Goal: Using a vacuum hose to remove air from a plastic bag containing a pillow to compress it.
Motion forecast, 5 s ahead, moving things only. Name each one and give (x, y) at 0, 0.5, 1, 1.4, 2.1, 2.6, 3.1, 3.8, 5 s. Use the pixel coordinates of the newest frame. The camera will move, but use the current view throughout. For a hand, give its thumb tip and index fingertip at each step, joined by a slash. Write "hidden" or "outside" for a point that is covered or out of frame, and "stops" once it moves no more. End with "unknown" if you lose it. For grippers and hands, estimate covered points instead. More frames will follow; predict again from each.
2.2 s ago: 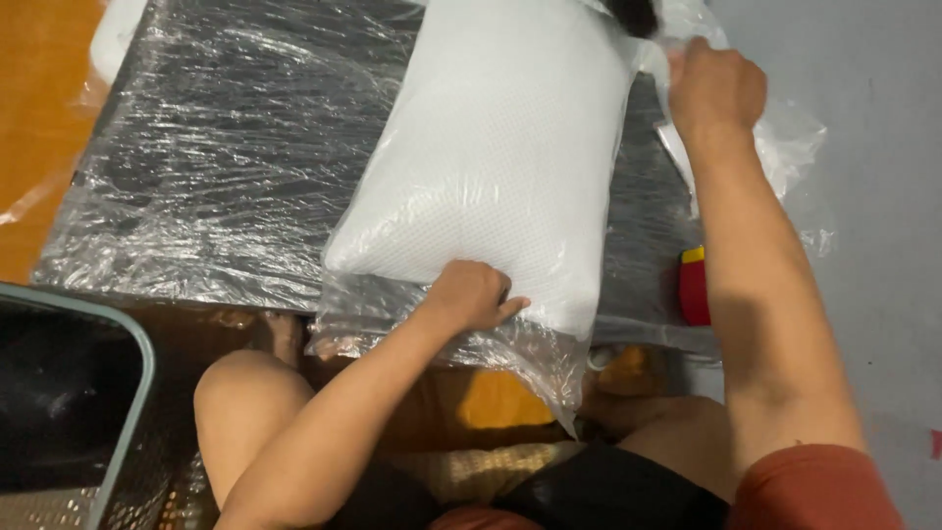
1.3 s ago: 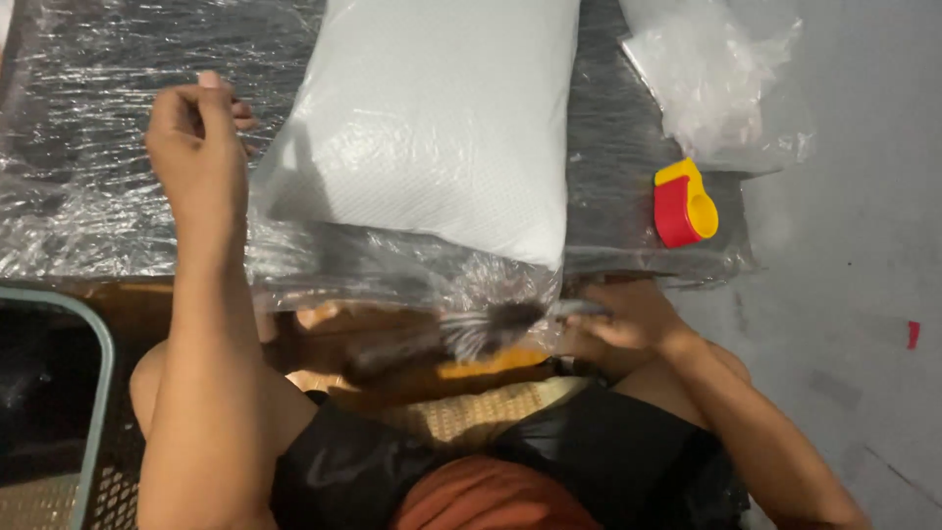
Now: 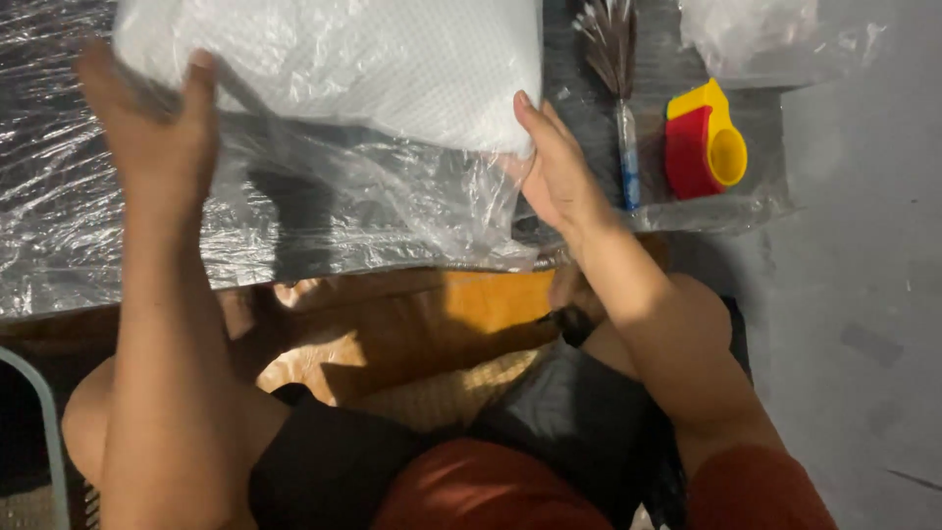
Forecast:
white pillow in clear plastic bag: (339, 66) (325, 89) (324, 100) (324, 104) (322, 104) (324, 91) (346, 77) (321, 47) (342, 41)
feather duster with blue handle: (611, 52) (611, 52) (611, 52) (611, 52) (611, 52) (611, 52) (606, 42) (403, 169) (321, 155)
left hand: (194, 60)/(81, 36) (417, 258)/(390, 263) (444, 246)/(451, 255) (447, 250)/(451, 264) (442, 247)/(442, 259) (457, 254)/(457, 263) (397, 214)/(406, 227) (400, 236)/(403, 245) (417, 230)/(436, 245)
right hand: (521, 110)/(501, 92) (516, 198)/(508, 192) (515, 220)/(509, 209) (478, 249)/(486, 209) (474, 239)/(480, 226) (554, 195)/(553, 176) (614, 144)/(631, 125) (540, 201)/(546, 175) (500, 204)/(519, 174)

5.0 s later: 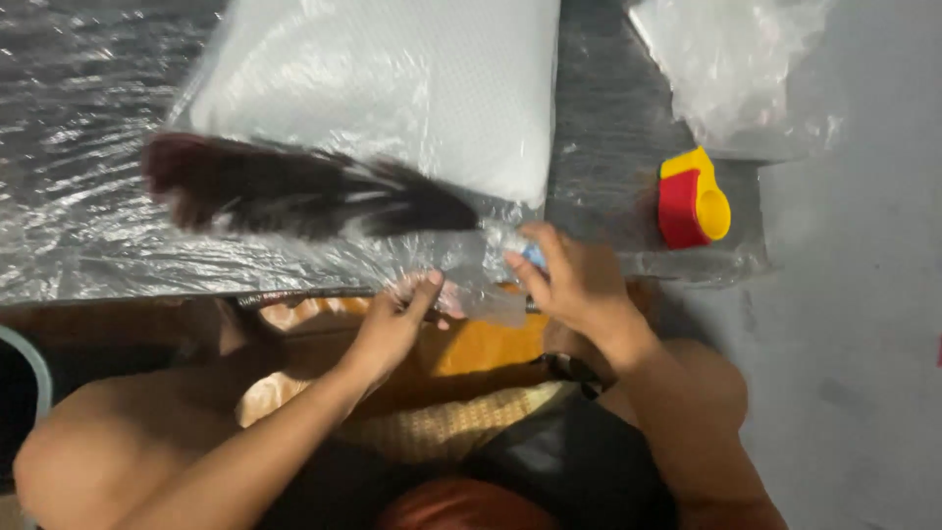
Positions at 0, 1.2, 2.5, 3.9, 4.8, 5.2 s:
white pillow in clear plastic bag: (390, 103) (399, 130) (407, 80) (374, 85) (372, 151) (368, 143)
feather duster with blue handle: (353, 199) (402, 146) (310, 44) (419, 303) (515, 184) (609, 149)
left hand: (439, 274)/(454, 289) (455, 282)/(463, 316) (425, 257)/(434, 277) (352, 243)/(396, 282) (445, 309)/(438, 297) (465, 319)/(508, 290)
right hand: (518, 255)/(536, 228) (542, 244)/(544, 237) (519, 132)/(532, 113) (543, 292)/(561, 271) (582, 271)/(588, 275) (600, 220)/(646, 189)

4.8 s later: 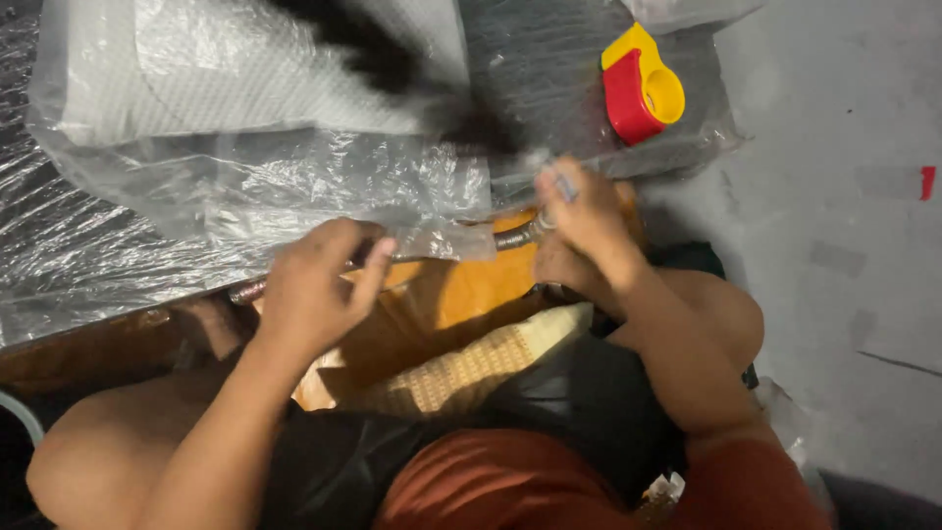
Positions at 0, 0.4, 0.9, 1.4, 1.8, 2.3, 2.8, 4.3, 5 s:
white pillow in clear plastic bag: (258, 88) (262, 85) (243, 73) (249, 79) (228, 94) (245, 105) (245, 119) stops
feather duster with blue handle: (427, 96) (522, 45) stops
vacuum hose with white nozzle: (508, 238) (508, 238) (503, 223) (503, 252) (478, 288) (464, 278) (456, 281) (465, 284) (468, 277)
left hand: (387, 248)/(379, 238) (422, 259)/(458, 218) (464, 286)/(450, 279) (438, 244)/(432, 245) (415, 238)/(416, 251) (405, 216)/(410, 229) (428, 216)/(423, 239) (430, 225)/(420, 228) (430, 224)/(419, 228)
right hand: (539, 187)/(548, 190) (553, 130)/(592, 83) (543, 213)/(562, 189) (523, 263)/(530, 243) (518, 311)/(526, 271) (487, 287)/(488, 266) (470, 282)/(477, 264) (456, 239)/(455, 191) (463, 235)/(469, 199)

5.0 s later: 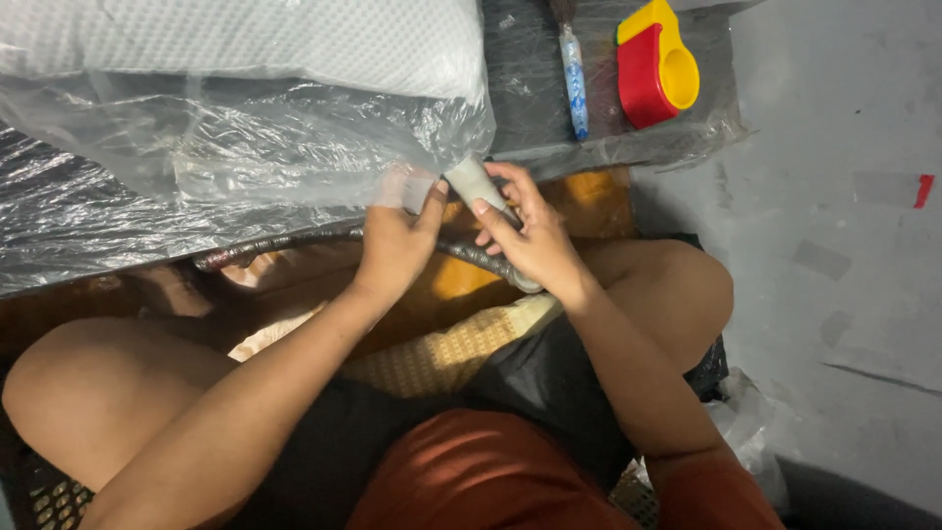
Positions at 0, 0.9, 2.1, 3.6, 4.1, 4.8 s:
white pillow in clear plastic bag: (258, 52) (255, 54) (257, 56) (251, 56) (252, 55) outside
left hand: (447, 190)/(433, 194) (443, 184)/(433, 181) (448, 187)/(438, 189) (441, 196)/(432, 185) (444, 206)/(433, 198) (429, 167)/(426, 178)
right hand: (479, 205)/(487, 168) (473, 209)/(480, 166) (469, 205)/(475, 157) (472, 200)/(487, 169) (464, 190)/(479, 153) (445, 167)/(470, 162)

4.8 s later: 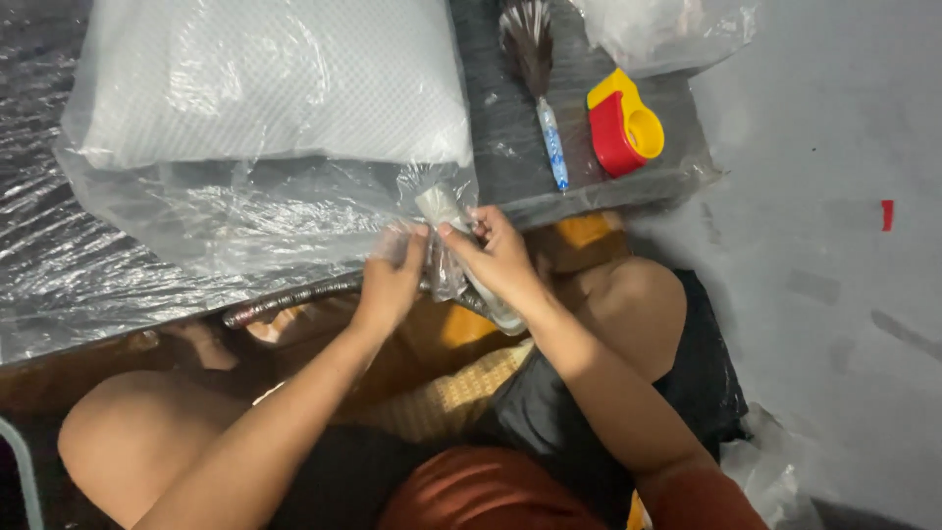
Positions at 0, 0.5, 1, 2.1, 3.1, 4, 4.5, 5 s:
white pillow in clear plastic bag: (272, 96) (288, 75) (286, 73) (280, 85) (276, 71) stops
vacuum hose with white nozzle: (474, 299) (472, 289) (463, 304) (453, 319) (445, 305) (432, 308) (439, 300) (433, 310)
left hand: (426, 230)/(424, 239) (427, 245)/(429, 252) (461, 259)/(443, 261) (475, 268)/(438, 251) (398, 229)/(439, 244) (397, 235)/(436, 252) (396, 232)/(411, 235) (417, 222)/(421, 240)
right hand: (440, 229)/(462, 221) (448, 215)/(459, 217) (440, 203)/(450, 216) (411, 193)/(425, 209) (414, 227)/(414, 216) (398, 175)/(378, 204) (385, 202)/(383, 205) (394, 181)/(397, 191)

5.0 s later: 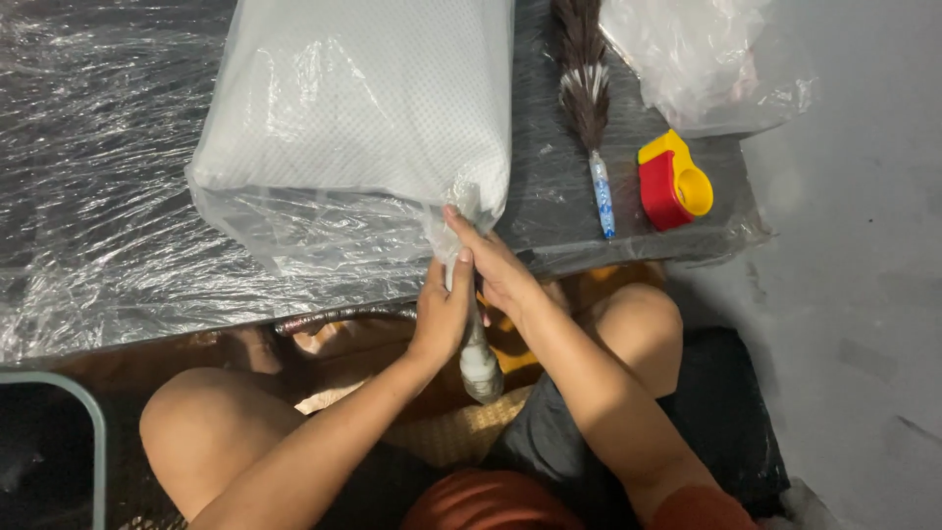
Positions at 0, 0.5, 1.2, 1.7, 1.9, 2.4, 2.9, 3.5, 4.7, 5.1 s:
white pillow in clear plastic bag: (361, 110) (362, 102) (365, 107) (368, 115) (367, 116) (380, 116) (380, 94) (369, 131) (390, 199) (390, 161)
vacuum hose with white nozzle: (474, 336) (480, 343) (478, 345) (487, 340) (489, 334) (498, 334) (497, 326) (485, 359) (478, 394) (473, 372)
left hand: (468, 252)/(468, 268) (477, 262)/(481, 272) (461, 255)/(463, 271) (474, 254)/(456, 258) (468, 252)/(449, 251) (469, 257)/(452, 261) (251, 212)/(242, 216) (274, 336)/(284, 317) outside outside
right hand: (448, 212)/(448, 220) (461, 203)/(416, 228) (429, 218)/(442, 232) (430, 229)/(444, 237) (430, 231)/(444, 239) (434, 230)/(442, 241) (438, 231)/(448, 232) (470, 270)/(479, 268) (477, 263)/(478, 261) (470, 265)/(475, 268)

